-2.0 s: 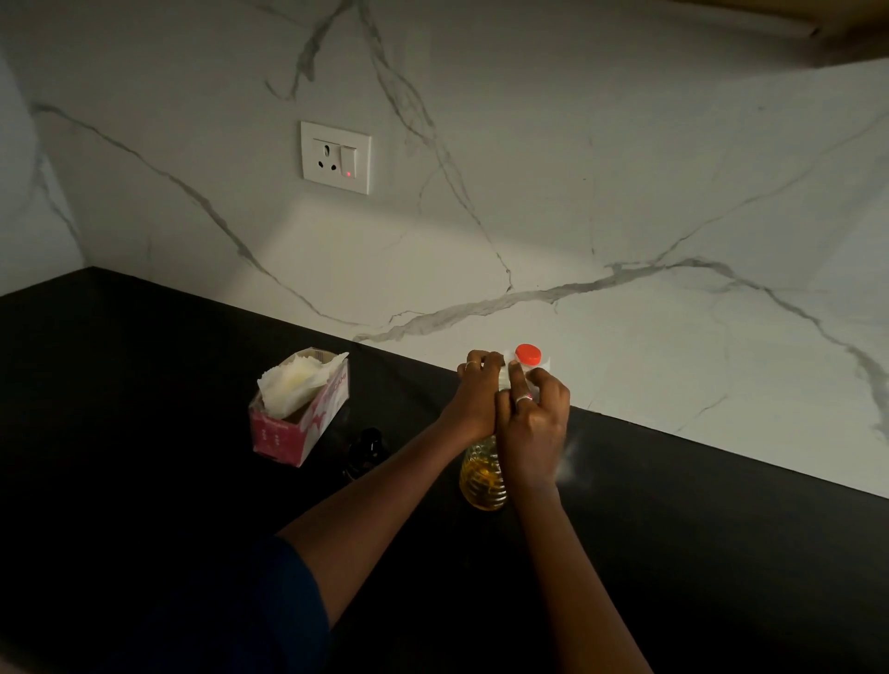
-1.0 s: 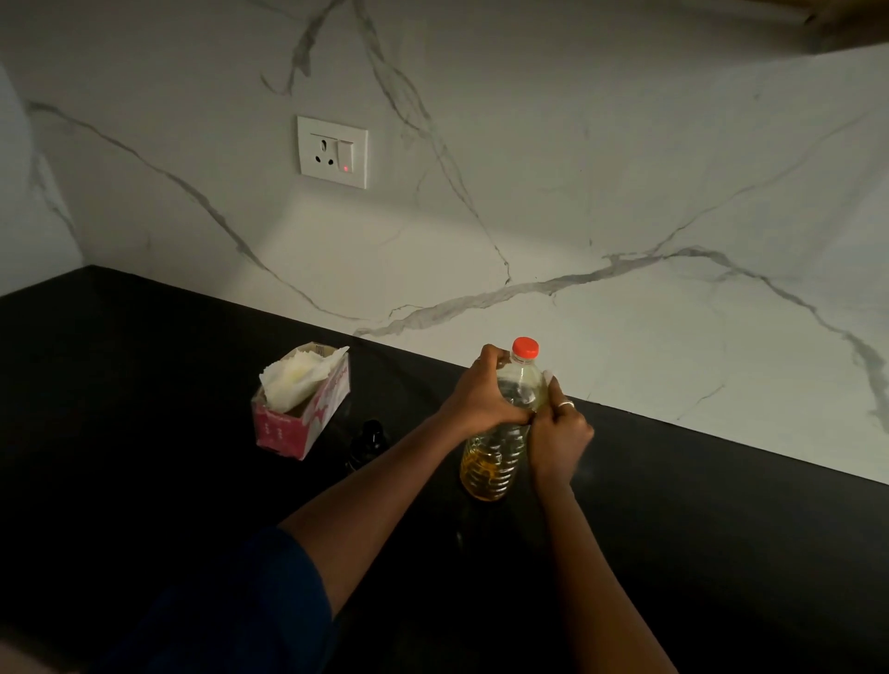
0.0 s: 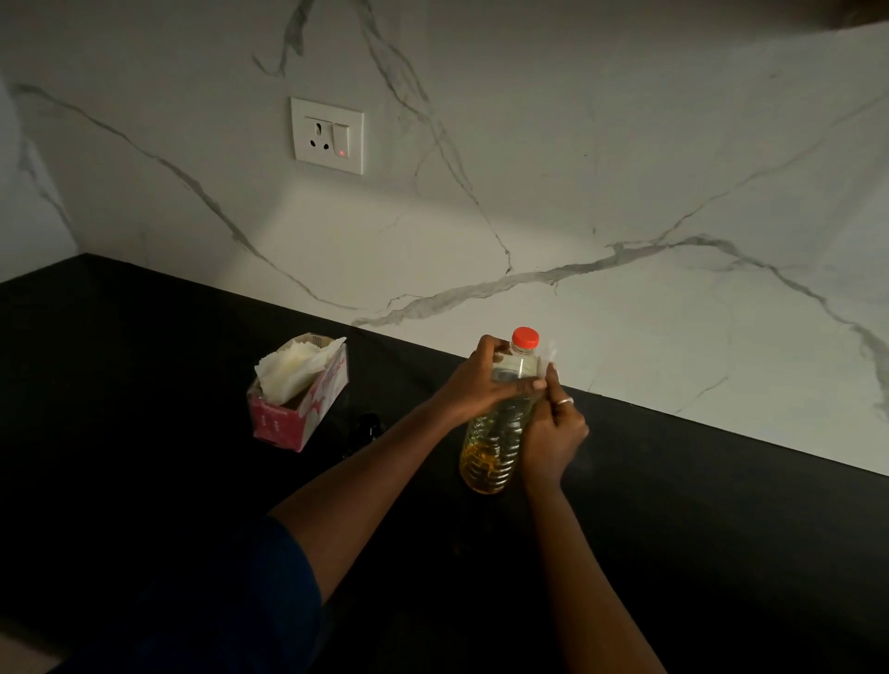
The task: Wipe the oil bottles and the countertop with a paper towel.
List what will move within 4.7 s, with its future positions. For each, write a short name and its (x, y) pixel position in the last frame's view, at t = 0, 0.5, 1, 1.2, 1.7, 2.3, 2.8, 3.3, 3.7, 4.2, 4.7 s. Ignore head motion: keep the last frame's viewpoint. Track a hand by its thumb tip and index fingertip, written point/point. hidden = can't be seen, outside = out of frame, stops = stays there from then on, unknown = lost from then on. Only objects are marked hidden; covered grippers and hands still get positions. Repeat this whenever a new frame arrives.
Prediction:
white paper towel: (546, 364) (550, 398) (523, 426) (531, 413) (531, 420) (527, 436) (511, 466) (514, 455) (517, 437) (517, 426) (514, 418)
left hand: (539, 385)/(510, 348) (532, 365)/(507, 345) (529, 363)/(506, 341) (529, 364)/(509, 346) (543, 359)/(516, 351) (537, 357)/(503, 334) (537, 359)/(506, 341) (537, 352)/(508, 336) (535, 352)/(506, 337) (533, 355)/(504, 328) (523, 362)/(499, 338)
right hand: (543, 390)/(551, 367) (520, 424)/(537, 400) (509, 441)/(515, 420) (516, 446)/(513, 428) (516, 449)/(526, 423) (510, 476)/(514, 449) (513, 485)/(517, 458) (514, 471)/(517, 443) (512, 460)/(515, 424) (514, 444)/(515, 415) (518, 431)/(511, 405)

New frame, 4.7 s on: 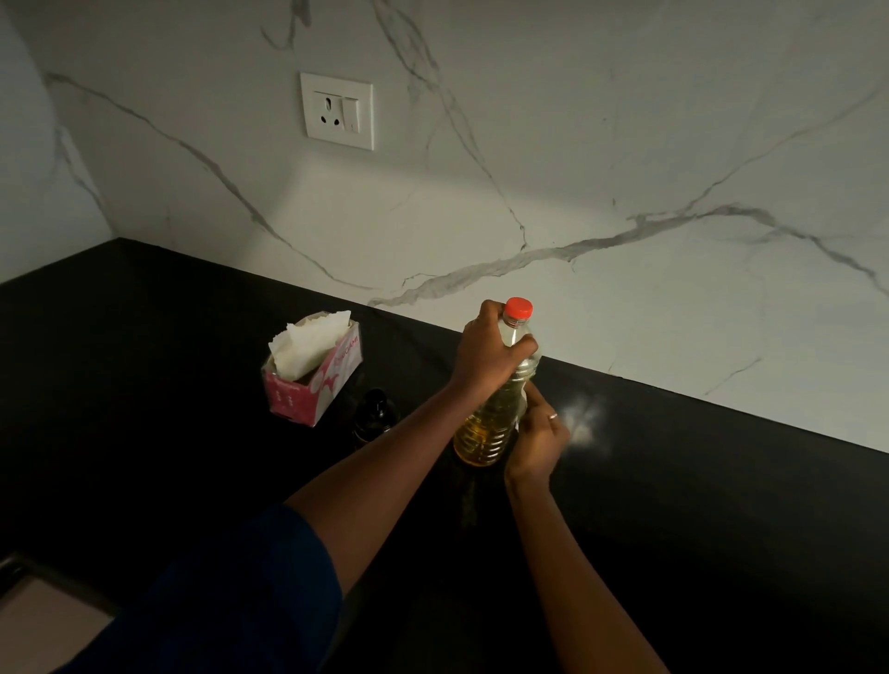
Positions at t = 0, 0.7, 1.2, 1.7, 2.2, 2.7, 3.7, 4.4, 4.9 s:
white paper towel: (524, 397) (531, 394) (532, 380) (532, 364) (537, 368) (530, 362) (531, 371) (520, 400) (508, 427)
left hand: (532, 339)/(508, 315) (539, 325)/(511, 314) (536, 325)/(510, 314) (526, 320)/(513, 307) (534, 328)/(515, 307) (537, 327)/(508, 313) (524, 323)/(515, 308) (534, 328)/(503, 309) (535, 323)/(498, 314)
right hand: (528, 410)/(521, 384) (518, 412)/(514, 393) (513, 413)/(521, 384) (525, 393)/(532, 364) (536, 376)/(539, 344) (548, 354)/(522, 354) (541, 383)/(509, 371) (536, 393)/(507, 390) (532, 416)/(509, 420)

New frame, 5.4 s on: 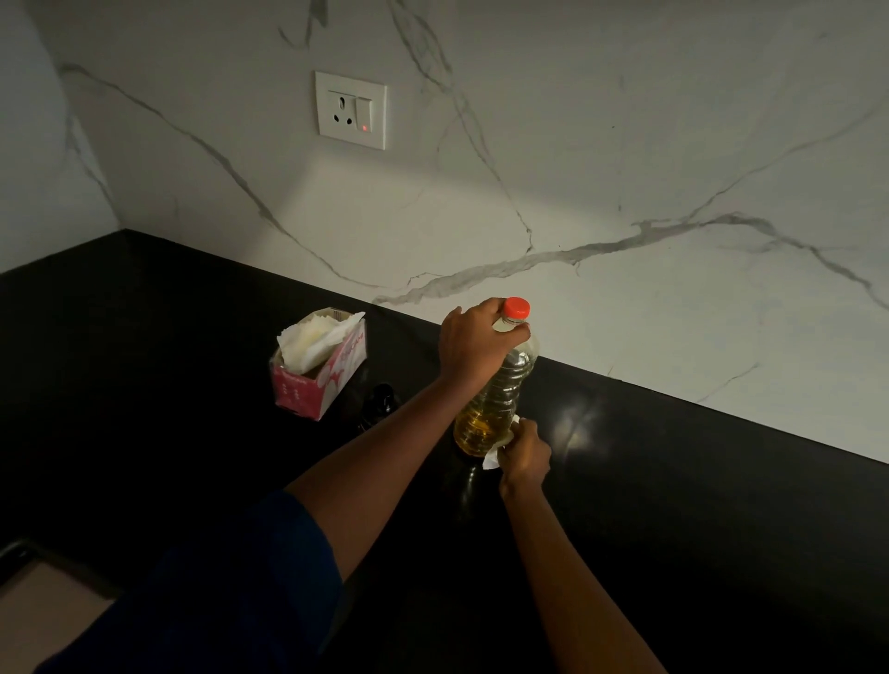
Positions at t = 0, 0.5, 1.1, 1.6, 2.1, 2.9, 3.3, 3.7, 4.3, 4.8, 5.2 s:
white paper towel: (500, 446) (510, 436) (520, 424) (521, 427) (518, 433) (532, 375) (528, 373) (529, 366) (530, 356) (532, 360) (537, 349)
right hand: (519, 425)/(500, 427) (516, 432)/(510, 424) (518, 432)/(517, 420) (522, 435)/(525, 413) (525, 429)/(523, 415) (525, 384)/(530, 365) (522, 385)/(528, 354) (523, 381)/(549, 352) (532, 367)/(544, 336) (531, 370)/(539, 339) (554, 322)/(523, 339)

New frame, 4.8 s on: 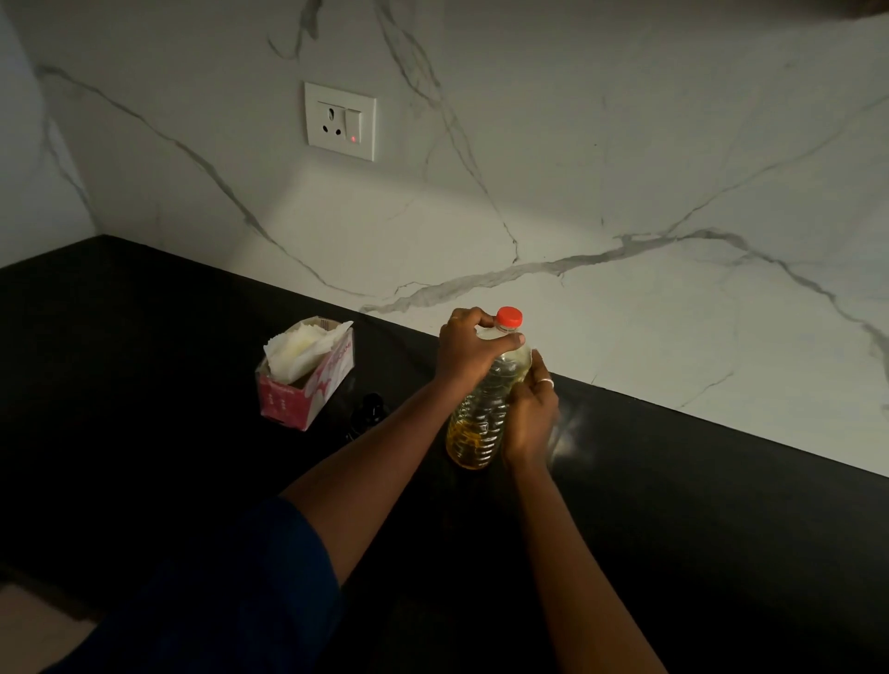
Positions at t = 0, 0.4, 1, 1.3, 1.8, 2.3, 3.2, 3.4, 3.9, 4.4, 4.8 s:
clear plastic oil bottle with red cap: (489, 392) (489, 394) (485, 401) (482, 400) (477, 401) stops
white paper towel: (520, 370) (525, 358) (524, 359) (517, 389) (508, 383) (508, 371) (501, 385) (506, 368) (507, 390) (496, 421) (496, 425)
left hand: (523, 336)/(499, 330) (519, 338)/(509, 324) (529, 343)/(504, 326) (523, 338)/(493, 320) (510, 342)/(501, 323) stops
right hand: (518, 379)/(526, 349) (541, 332)/(511, 348) (540, 344)/(505, 355) (539, 375)/(509, 375) (525, 348)/(489, 360) (536, 340)/(497, 347) (490, 414)/(521, 388) (494, 388)/(524, 361) (502, 407)/(471, 399) (505, 409)/(480, 403) (502, 399)/(479, 387)

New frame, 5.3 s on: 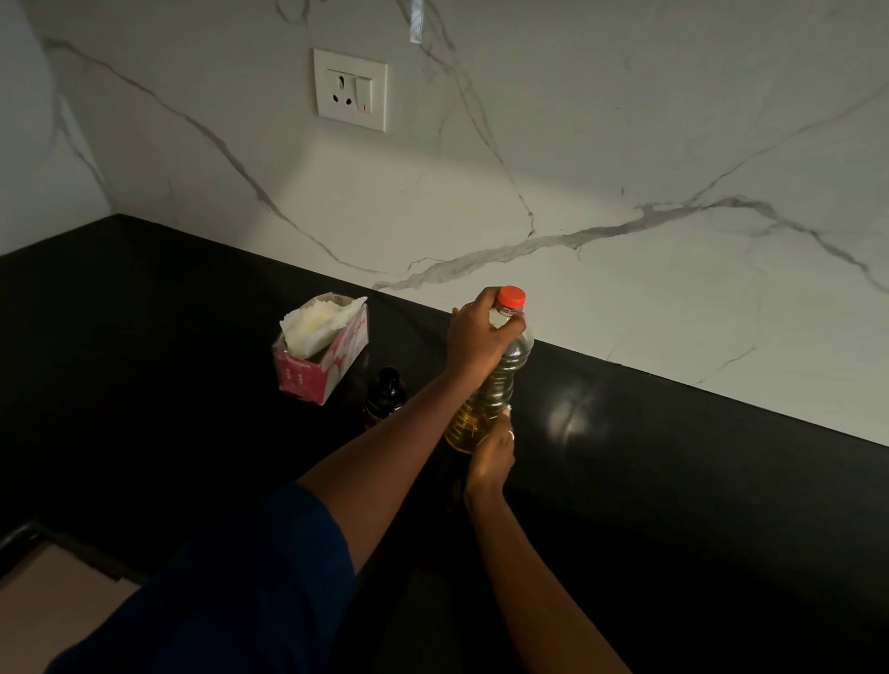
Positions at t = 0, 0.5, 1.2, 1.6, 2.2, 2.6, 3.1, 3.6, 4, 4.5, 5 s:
clear plastic oil bottle with red cap: (489, 372) (491, 372) (466, 324) (413, 294) (390, 242) (434, 270) (472, 300) stops
white paper towel: (511, 403) (510, 406) (507, 431) (590, 420) (414, 338) (527, 356) (585, 410) (501, 417) (601, 464) (445, 390) (468, 414)
small amber oil bottle with black top: (385, 399) (385, 399) (385, 399) (385, 399) (385, 399) (385, 399) (385, 399) (385, 399) (385, 399) (385, 406) (359, 398)
left hand: (524, 311)/(509, 296) (522, 315)/(507, 299) (488, 267)/(481, 257) (423, 230)/(418, 223) (392, 175)/(387, 171) (443, 208)/(439, 206) (495, 244)/(485, 240) (499, 247)/(482, 230) (430, 298)/(426, 289) (396, 442)/(384, 385) (380, 429)/(369, 377)
right hand: (507, 411)/(493, 407) (516, 404)/(512, 394) (486, 436)/(503, 419) (561, 417)/(588, 413) (387, 346)/(387, 346) (508, 361)/(513, 359) (558, 401)/(580, 400) (486, 422)/(491, 406) (567, 452)/(596, 459) (423, 399)/(434, 379) (450, 425)/(454, 406)

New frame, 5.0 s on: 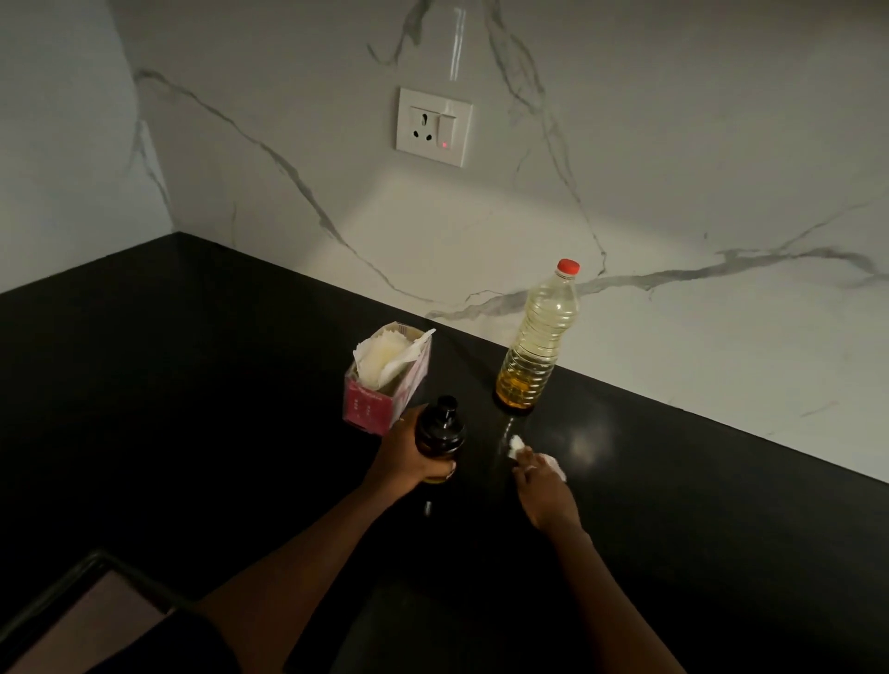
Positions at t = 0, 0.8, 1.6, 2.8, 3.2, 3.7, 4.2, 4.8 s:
white paper towel: (536, 457) (490, 476) (512, 485) (485, 500) (487, 552) (656, 650) (405, 644) outside
small amber oil bottle with black top: (439, 438) (484, 404) (482, 410) stops
left hand: (454, 471)/(443, 414) (497, 431)/(480, 379) (489, 441)/(473, 392) (344, 521)/(348, 493) (337, 545)/(336, 517) (337, 548)/(332, 519) (343, 582)/(349, 550) outside
right hand: (519, 468)/(520, 447) (472, 490)/(474, 464) (480, 493)/(497, 475) (456, 521)/(470, 499) (467, 578)/(469, 537) (617, 651)/(646, 627) outside/(381, 620) outside

